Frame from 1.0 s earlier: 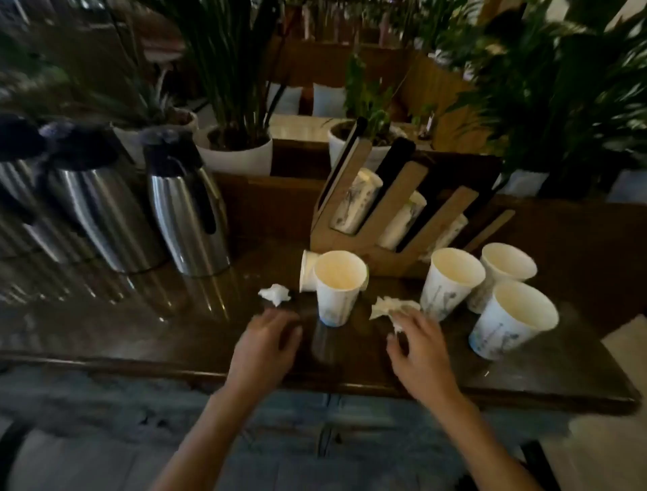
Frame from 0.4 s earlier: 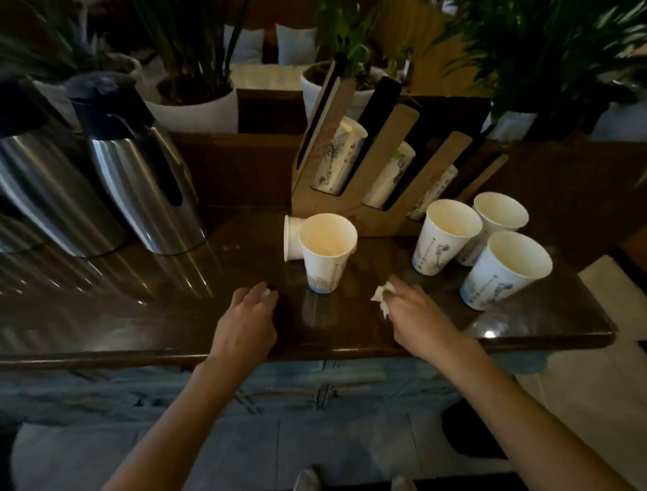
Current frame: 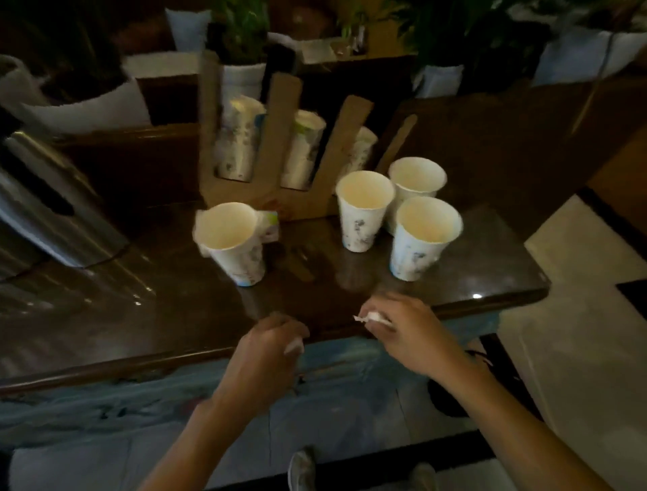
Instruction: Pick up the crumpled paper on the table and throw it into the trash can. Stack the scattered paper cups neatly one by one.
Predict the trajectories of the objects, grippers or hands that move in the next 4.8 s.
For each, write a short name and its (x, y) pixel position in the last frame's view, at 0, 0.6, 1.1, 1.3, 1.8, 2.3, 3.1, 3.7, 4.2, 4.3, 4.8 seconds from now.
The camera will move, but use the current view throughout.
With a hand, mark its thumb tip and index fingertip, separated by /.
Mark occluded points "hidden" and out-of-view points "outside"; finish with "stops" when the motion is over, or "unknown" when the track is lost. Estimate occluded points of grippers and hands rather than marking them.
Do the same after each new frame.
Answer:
small crumpled white paper: (294, 346) (560, 364) (490, 376) (477, 382) hidden hidden hidden hidden hidden hidden hidden
larger crumpled white paper: (375, 319) (552, 372) (489, 394) (470, 397) (466, 404) (466, 404) hidden hidden hidden hidden hidden
white paper cup with blue base: (235, 243) (235, 243) (235, 243) (235, 243) (235, 243) (235, 243) (235, 243) (224, 245) (201, 260) (221, 255) (248, 260)
white paper cup with green and blue base: (265, 227) (265, 227) (265, 227) (265, 227) (265, 227) (265, 227) (265, 227) (235, 225) (307, 202) (323, 169) (279, 252)
left hand: (288, 355)/(305, 339) (547, 373)/(551, 366) (486, 380)/(483, 376) (474, 388)/(472, 381) (466, 414)/(457, 413) (441, 438)/(430, 433) (280, 331)/(277, 328) (246, 255)/(195, 234) (223, 277)/(172, 246) (238, 271)/(193, 240) (261, 260)/(223, 228)
right hand: (368, 324)/(360, 317) (568, 371)/(563, 366) (500, 391)/(501, 386) (480, 392)/(483, 388) (480, 431)/(481, 438) (494, 458)/(499, 469) (296, 328)/(306, 339) (238, 227)/(221, 192) (230, 184)/(276, 111) (232, 155)/(277, 85) (229, 227)/(251, 188)

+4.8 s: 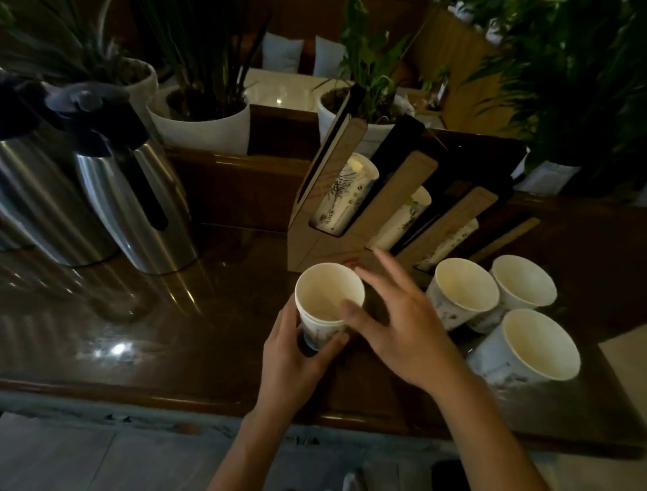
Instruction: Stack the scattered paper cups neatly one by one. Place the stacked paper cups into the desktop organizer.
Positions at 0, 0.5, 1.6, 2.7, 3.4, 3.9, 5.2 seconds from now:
white paper cup with blue base: (326, 326) (341, 326) (369, 326) (372, 328) (372, 326) (363, 286) (461, 55)
white paper cup with green and blue base: (330, 298) (347, 296) (379, 313) (383, 317) (383, 315) (420, 286) (420, 90)
white printed paper cup: (459, 294) (440, 267) (378, 293) (378, 309) (376, 309) (421, 284) (406, 104)
white printed paper cup: (526, 351) (526, 351) (492, 362) (374, 287) (354, 288) (420, 281) (387, 123)
white printed paper cup: (516, 289) (516, 289) (516, 289) (516, 289) (430, 252) (434, 281) (385, 125)
left hand: (345, 336)/(308, 285) (361, 334)/(324, 283) (391, 336)/(354, 283) (396, 334)/(355, 283) (396, 332)/(358, 280) (378, 319)/(333, 260) (335, 308)/(322, 275)
right hand: (337, 305)/(354, 256) (421, 251)/(446, 203) (463, 324)/(522, 259) (467, 248)/(502, 213) (409, 234)/(426, 176) (410, 268)/(425, 244) (436, 61)/(499, 14)

